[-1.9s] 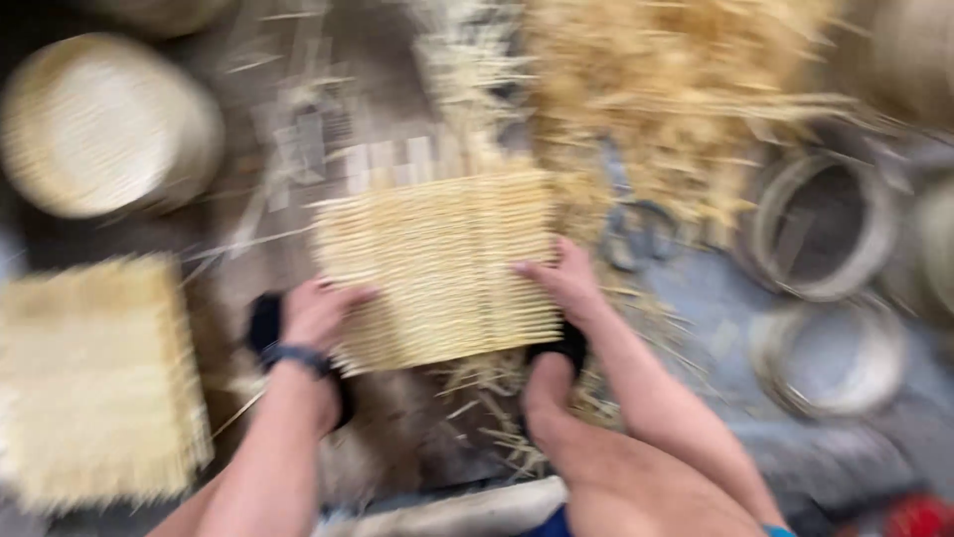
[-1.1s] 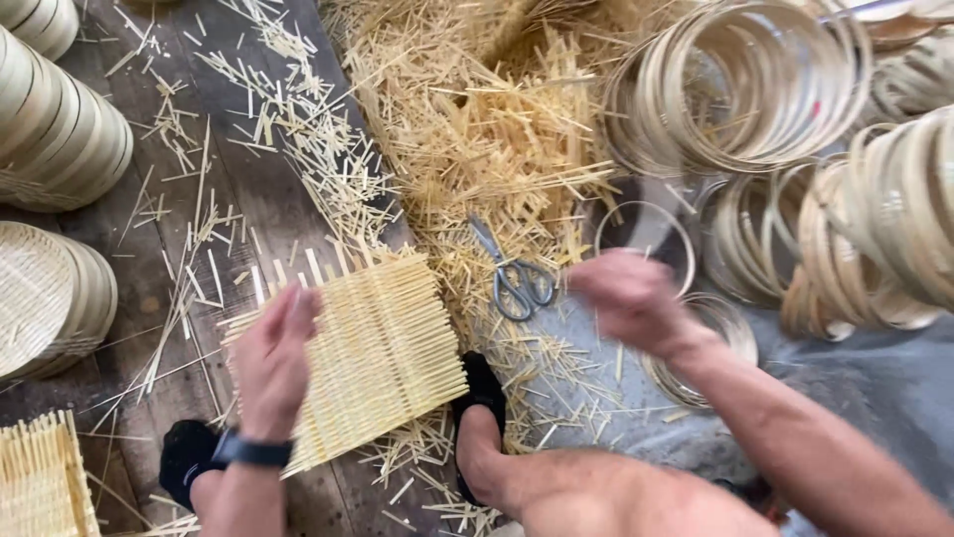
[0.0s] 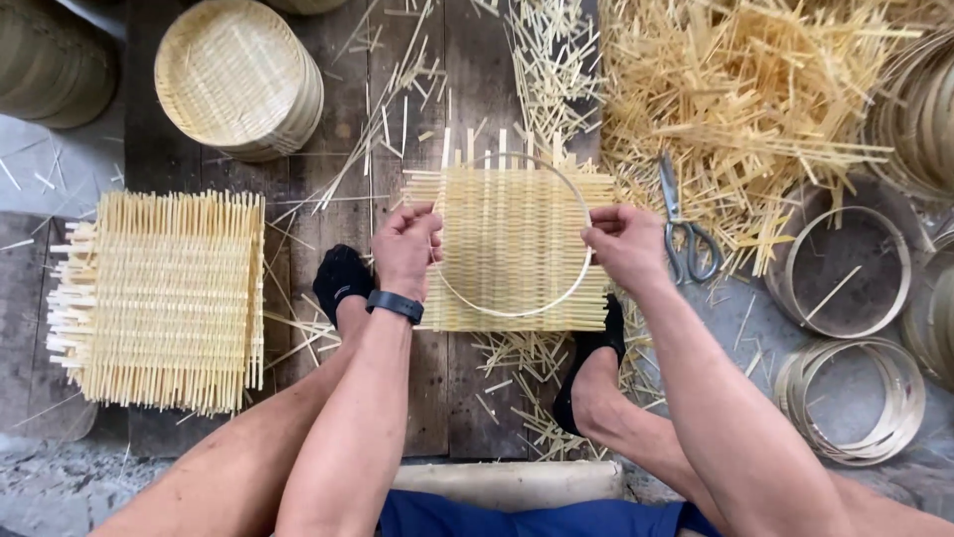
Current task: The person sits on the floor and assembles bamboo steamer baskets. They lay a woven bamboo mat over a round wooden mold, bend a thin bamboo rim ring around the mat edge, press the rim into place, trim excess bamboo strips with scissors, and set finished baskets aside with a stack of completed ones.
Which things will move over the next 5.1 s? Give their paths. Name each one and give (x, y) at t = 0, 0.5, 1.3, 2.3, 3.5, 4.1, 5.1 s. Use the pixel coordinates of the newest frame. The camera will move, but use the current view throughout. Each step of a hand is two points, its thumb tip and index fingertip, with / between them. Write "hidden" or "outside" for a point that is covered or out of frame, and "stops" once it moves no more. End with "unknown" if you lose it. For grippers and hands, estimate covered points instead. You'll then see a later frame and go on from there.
woven bamboo mat: (510, 243) (510, 243) (510, 243) (522, 248) (557, 207) (527, 245) (550, 271)
thin bamboo rim ring: (511, 236) (515, 257) (509, 261) (525, 250) (577, 213) (541, 235) (561, 255)
round wooden mold: hidden hidden hidden hidden hidden (518, 247) (544, 267)
gray metal scissors: (680, 227) (680, 227) (680, 227) (680, 227) (680, 227) (668, 258) (622, 254)
left hand: (437, 217)/(436, 209) (445, 250)/(438, 246) (445, 259)/(437, 249) (508, 203)/(513, 196) (542, 238)/(560, 237) (540, 258)/(485, 213) (537, 301)/(549, 230)
right hand: (585, 232)/(589, 222) (577, 246)/(583, 236) (574, 255)/(578, 250) (475, 330)/(479, 274) (810, 241)/(810, 238) (662, 304)/(686, 283) (619, 266)/(650, 252)

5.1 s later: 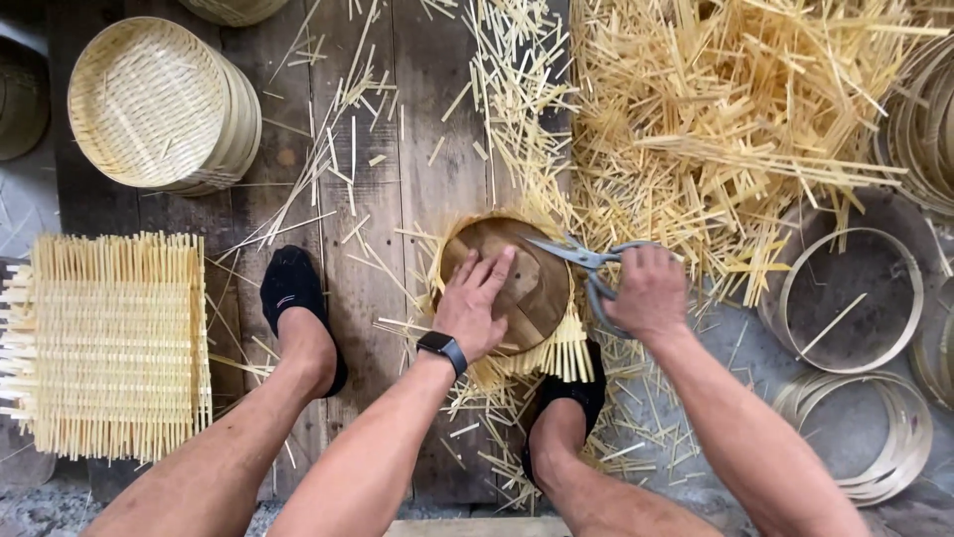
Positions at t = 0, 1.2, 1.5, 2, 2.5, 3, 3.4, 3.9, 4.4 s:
woven bamboo mat: (510, 291) (484, 284) (485, 284) (483, 284) (490, 277) (491, 283) (487, 288) (490, 292) (493, 296)
thin bamboo rim ring: (505, 285) (491, 285) (489, 285) (488, 286) (494, 286) (492, 289) stops
round wooden mold: (507, 283) (491, 285) (489, 285) (486, 286) (494, 286) (492, 289) (487, 292) (490, 293) (493, 298)
gray metal scissors: (596, 265) (594, 263) (594, 264) (595, 262) (576, 253) (582, 260) (575, 256) (595, 266) (584, 271)
left hand: (502, 318)/(510, 244) (526, 317)/(495, 246) (519, 326)/(511, 281) (522, 310)/(467, 248) (506, 312)/(483, 246) (487, 321)/(503, 257) (478, 338)/(510, 276) (524, 348)/(511, 308) (507, 339)/(499, 329)
right hand: (596, 276)/(632, 261) (593, 280)/(628, 261) (611, 268)/(631, 271) (601, 273)/(628, 263) (570, 268)/(611, 238) (602, 263)/(622, 265) (594, 263)/(616, 262) (621, 277)/(635, 274) (587, 287)/(626, 270)

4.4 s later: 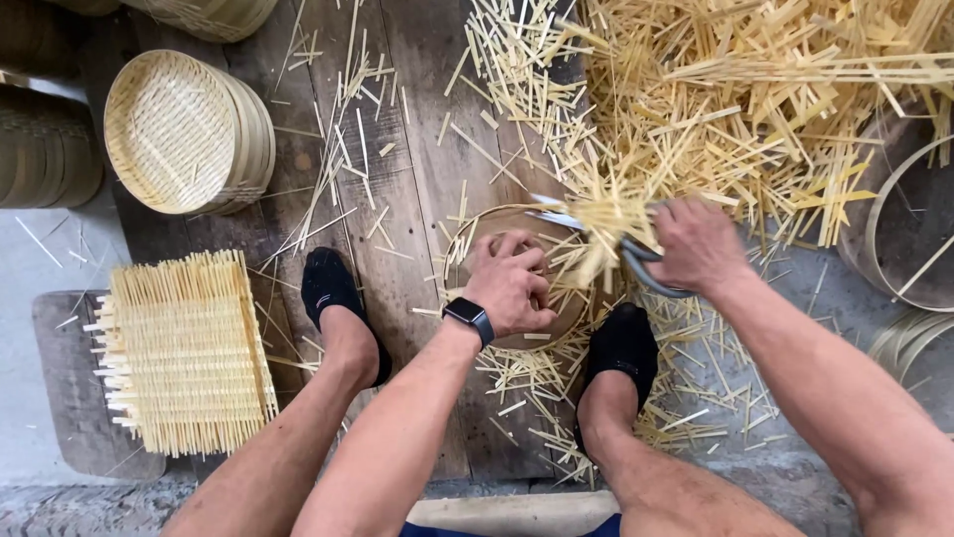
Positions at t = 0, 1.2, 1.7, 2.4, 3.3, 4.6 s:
woven bamboo mat: (525, 274) (545, 277) (542, 280) (549, 241) (560, 243) (203, 118)
thin bamboo rim ring: (525, 274) (545, 277) (542, 280) (549, 241) (560, 243) (203, 118)
round wooden mold: (525, 277) (544, 283) (540, 283) (547, 242) (564, 269) (529, 250)
gray metal scissors: (619, 236) (707, 185) stops
left hand: (545, 317)/(535, 308) (551, 200)/(534, 198) (470, 272)/(467, 275) (513, 302)/(519, 301) (510, 261)/(519, 236) (329, 270)/(289, 252)
right hand: (629, 251)/(673, 226) (601, 254)/(614, 259) (713, 189)/(686, 178) (606, 291)/(604, 292) (587, 290)/(573, 275) (593, 256)/(582, 249)

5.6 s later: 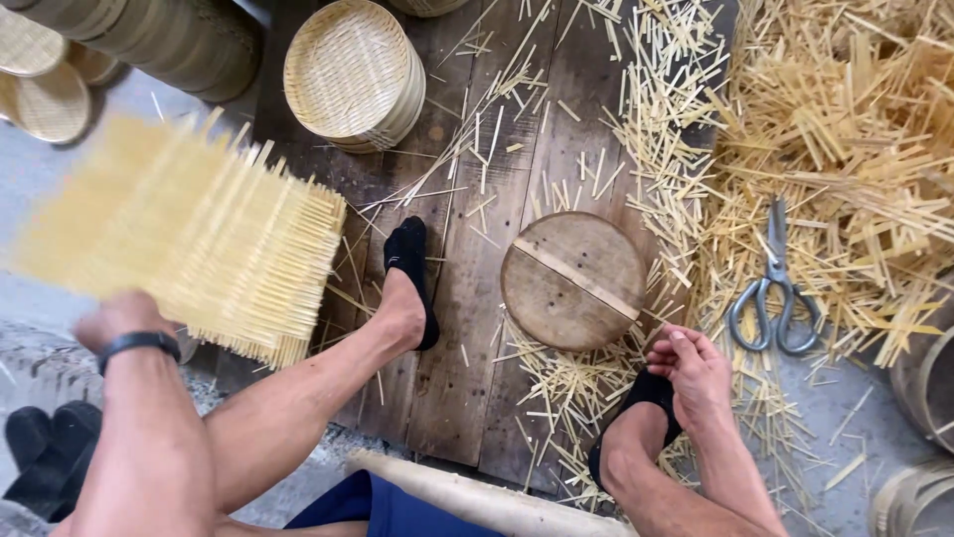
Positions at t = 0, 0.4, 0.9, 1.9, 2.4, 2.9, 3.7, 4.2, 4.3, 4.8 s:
woven bamboo mat: (164, 231) (140, 272) (615, 274) (583, 292) stops
thin bamboo rim ring: outside outside outside outside (834, 363) (572, 454) (542, 308) (552, 322) (557, 328) (573, 293)
woven bamboo mat: (224, 254) (234, 289) (255, 294) stops
left hand: (343, 313)/(338, 299) (388, 311)/(388, 299) (556, 350)/(562, 353) (513, 285)/(504, 274) (622, 208)/(648, 215) (592, 248)/(599, 287) (502, 208)/(520, 232) (502, 213)/(505, 243) (521, 229)/(523, 257) (513, 246)/(512, 247)
right hand: (676, 334)/(666, 330) (684, 329)/(674, 325) (770, 318)/(685, 281) (920, 389)/outside (822, 426)/(815, 417) (617, 324)/(626, 315) (756, 267)/(707, 277) (737, 276)/(692, 305) (726, 270)/(705, 314) (665, 288)/(672, 277)

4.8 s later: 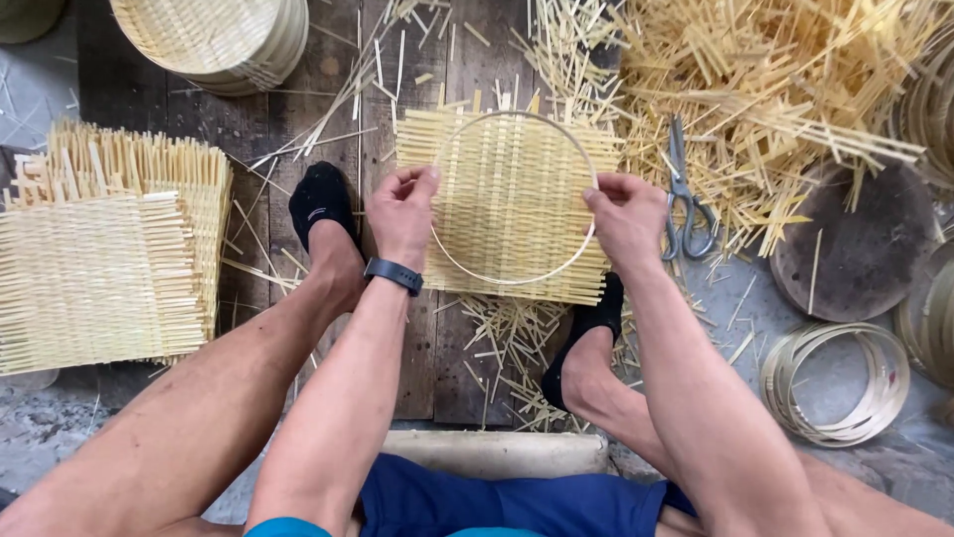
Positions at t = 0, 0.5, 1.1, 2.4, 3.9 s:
woven bamboo mat: (507, 204) (507, 204) (507, 204) (519, 212) (533, 217)
thin bamboo rim ring: (514, 197) (506, 207) (511, 213) (519, 222) (529, 229)
left hand: (428, 170)/(427, 173) (432, 197)/(423, 192) (444, 201)/(433, 196) (515, 148)/(516, 138) (522, 167)/(527, 154)
right hand: (586, 190)/(590, 179) (575, 203)/(584, 192) (577, 209)/(587, 199) (490, 310)/(509, 314) (486, 300)/(500, 235)

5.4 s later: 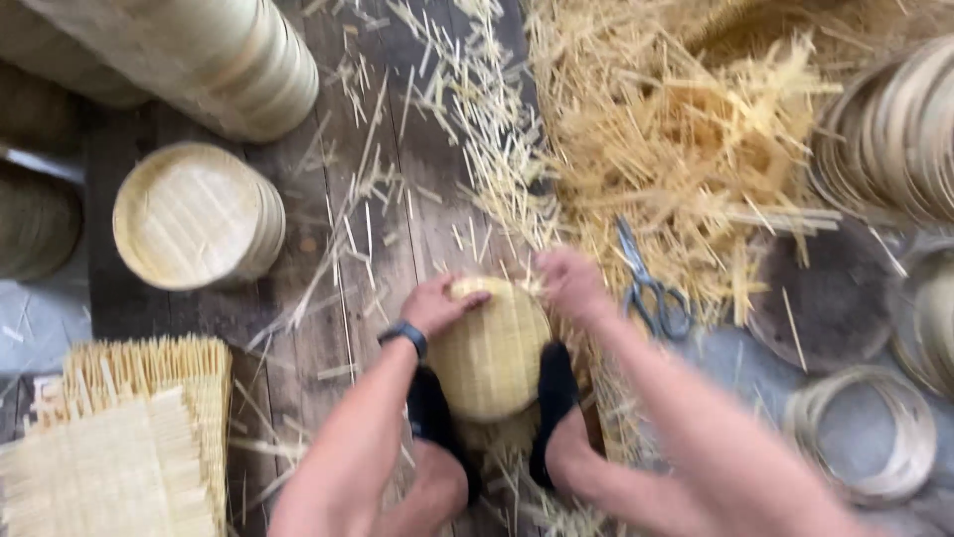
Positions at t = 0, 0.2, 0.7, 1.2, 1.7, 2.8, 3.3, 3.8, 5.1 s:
round wooden mold: hidden hidden (465, 308) (492, 315) (492, 324) (498, 326) (494, 317) (493, 322) (495, 333)
gray metal scissors: (645, 283) (645, 283) (625, 272) (631, 344) (578, 300) (577, 293) (563, 288) (584, 295) (573, 300)
woven bamboo mat: (486, 348) (482, 323) (465, 308) (495, 317) (495, 325) (493, 324) (492, 320) (490, 319) (497, 329)
thin bamboo rim ring: (486, 351) (482, 324) (466, 311) (492, 316) (492, 324) (498, 325) (494, 317) (493, 322) (495, 330)
left hand: (484, 296)/(459, 273) (485, 299)/(469, 265) (471, 346)/(432, 305) (501, 337)/(507, 286) (494, 346)/(488, 285) (524, 340)/(476, 283) (523, 337)/(476, 288) (507, 344)/(477, 284) (534, 359)/(519, 328)
right hand: (542, 269)/(540, 270) (673, 303)/(680, 296) (622, 317)/(650, 288) (610, 366)/(632, 362) (592, 301)/(612, 298) (578, 308)/(607, 286) (579, 300)/(599, 290) (606, 299)/(618, 294) (585, 303)/(602, 289)

